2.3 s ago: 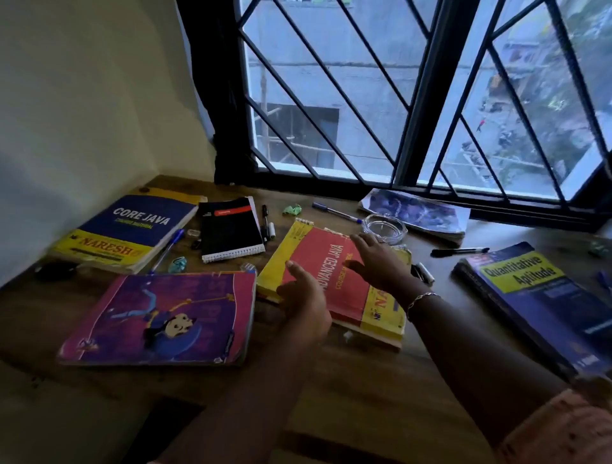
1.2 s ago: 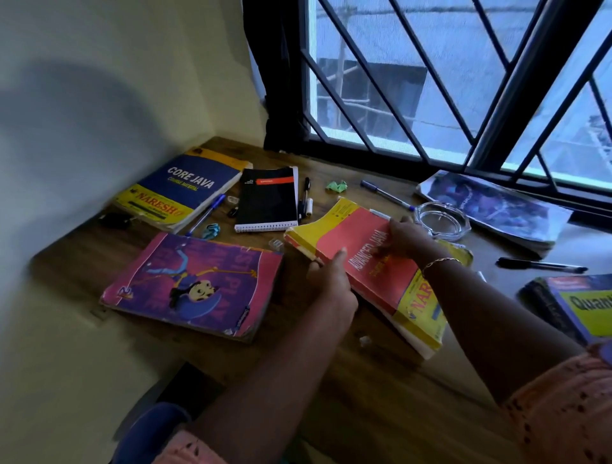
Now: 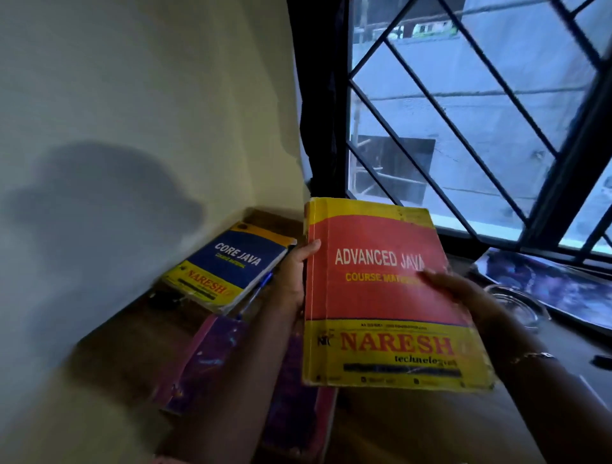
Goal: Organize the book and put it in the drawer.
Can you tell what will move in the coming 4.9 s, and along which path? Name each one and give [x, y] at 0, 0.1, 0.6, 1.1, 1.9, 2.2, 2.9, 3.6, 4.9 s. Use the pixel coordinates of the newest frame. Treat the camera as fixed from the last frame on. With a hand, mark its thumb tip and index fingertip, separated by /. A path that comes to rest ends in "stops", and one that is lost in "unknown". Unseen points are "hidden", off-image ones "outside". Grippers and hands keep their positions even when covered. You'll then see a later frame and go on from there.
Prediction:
red and yellow Advanced Java book: [382, 287] [352, 277] [302, 270] [305, 276] [327, 227] [371, 203] [497, 283] [469, 258] [491, 310]
blue and yellow Core Java book: [229, 264] [229, 264] [228, 267] [230, 266] [260, 178] [304, 147] [429, 345] hidden hidden
left hand: [318, 242]/[334, 240] [297, 233]/[312, 235] [227, 243]/[220, 243] [215, 251]/[197, 240] [256, 174]/[248, 172] [307, 187]/[306, 183] [489, 261]/[468, 251] [432, 257]/[434, 224] [452, 286]/[427, 269]
right hand: [413, 273]/[396, 277] [379, 257]/[377, 259] [327, 257]/[324, 243] [324, 261]/[328, 254] [372, 232]/[367, 222] [435, 218]/[424, 205] [526, 290]/[507, 272] [534, 272]/[542, 250] [524, 348]/[527, 320]

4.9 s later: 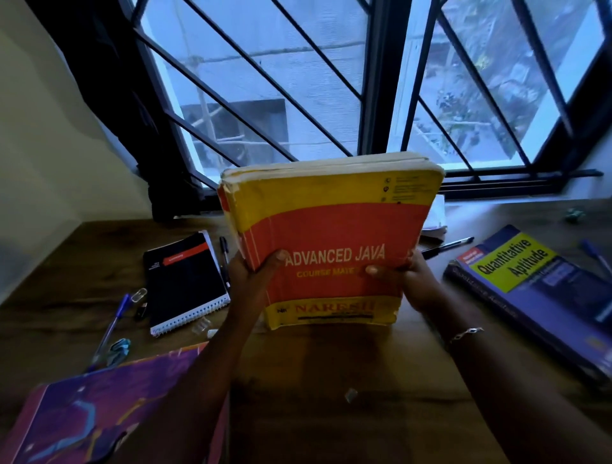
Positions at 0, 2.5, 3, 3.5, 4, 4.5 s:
red and yellow Advanced Java book: [333, 254] hidden hidden [568, 342] outside outside
Quantitative Aptitude book: [540, 292] hidden hidden outside [553, 321] [556, 325]

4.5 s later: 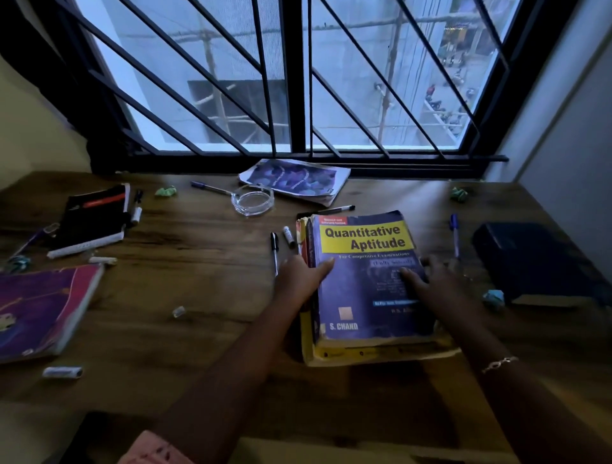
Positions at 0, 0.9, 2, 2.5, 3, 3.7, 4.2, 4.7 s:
wooden drawer: [402, 455] [402, 455] hidden hidden outside outside outside outside
left hand: [337, 257]/[312, 267] [350, 445]/[360, 463] unknown
right hand: [399, 272]/[414, 267] [368, 424]/[361, 435] unknown

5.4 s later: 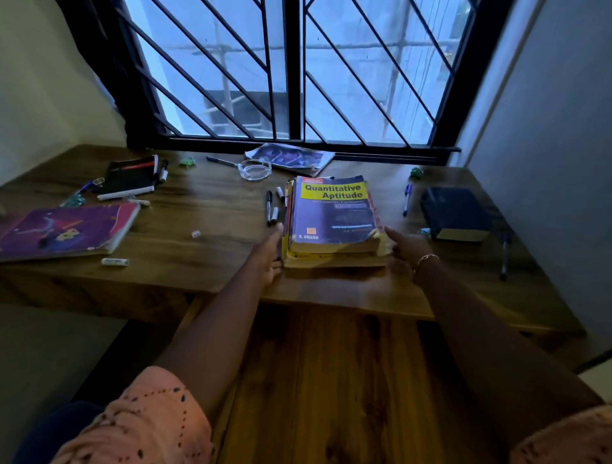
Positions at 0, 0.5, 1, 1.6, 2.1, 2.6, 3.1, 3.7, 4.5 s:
red and yellow Advanced Java book: [335, 255] [333, 254] [342, 261] [295, 406] outside outside [286, 432] [287, 410] hidden
Quantitative Aptitude book: [333, 210] [335, 208] [343, 206] [302, 309] [236, 401] [235, 420] [227, 431] [230, 396] [230, 396]
wooden drawer: [354, 402] [354, 402] [354, 402] [354, 402] [354, 402] [354, 402] [354, 402] outside [356, 383]
left hand: [284, 224]/[280, 243] [316, 215]/[306, 228] [308, 226]/[307, 228] [228, 356]/[238, 346] outside/[175, 440] outside/[176, 453] outside/[193, 461] outside/[251, 435] [299, 363]/[284, 294]
right hand: [381, 225]/[383, 238] [362, 208]/[368, 226] [375, 229]/[365, 229] [326, 377]/[324, 348] outside/[274, 433] outside outside/[279, 463] outside/[325, 455] [304, 362]/[337, 315]

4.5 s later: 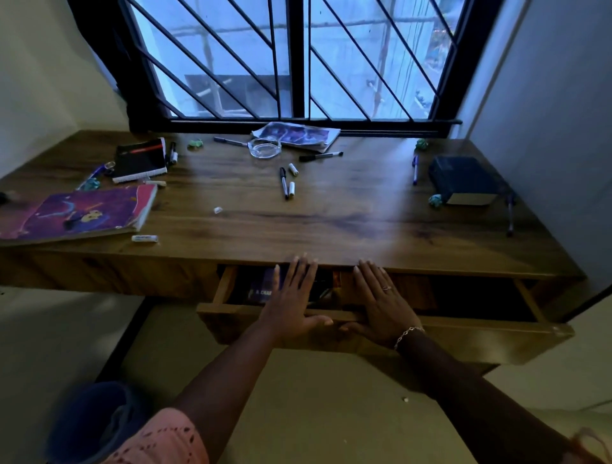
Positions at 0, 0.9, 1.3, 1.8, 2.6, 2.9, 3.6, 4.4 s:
wooden drawer: [382, 335] [377, 288] [363, 284] [363, 284] hidden hidden hidden hidden
pink and purple cartoon notebook: [81, 213] [81, 213] [81, 213] [81, 213] [86, 215] [86, 215] [54, 130] [236, 127]
left hand: [333, 318]/[314, 258] [316, 291]/[316, 269] [323, 253]/[309, 231] [237, 216]/[225, 199] [113, 215]/[125, 186] [114, 203]/[122, 180] [60, 115]/[55, 100] [226, 140]/[224, 115]
right hand: [338, 316]/[362, 276] [336, 271]/[342, 236] [327, 242]/[331, 238] [253, 243]/[259, 221] [150, 215]/[154, 191] [148, 218]/[154, 191] [142, 208]/[156, 186] [265, 162]/[268, 151]

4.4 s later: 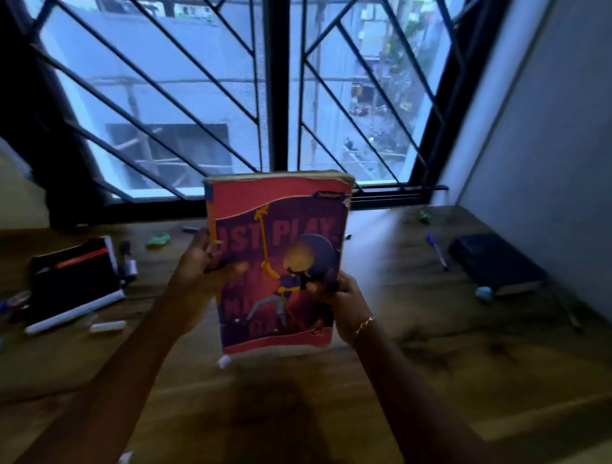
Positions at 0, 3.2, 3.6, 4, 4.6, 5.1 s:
pink and purple cartoon notebook: [277, 263] hidden hidden hidden outside hidden
purple and white Classmate notebook: hidden [297, 287] [145, 304] outside outside outside
black spiral notepad with red stripe: [75, 282] [75, 282] [75, 282] [75, 282] [46, 264] [138, 211]
left hand: [264, 286]/[247, 240] [268, 291]/[265, 281] [92, 318]/[100, 314] outside outside outside
right hand: [306, 293]/[303, 274] [235, 212]/[232, 211] [176, 176]/[180, 183] [100, 300]/[84, 293] [42, 268]/[45, 260] [99, 127]/[109, 135]

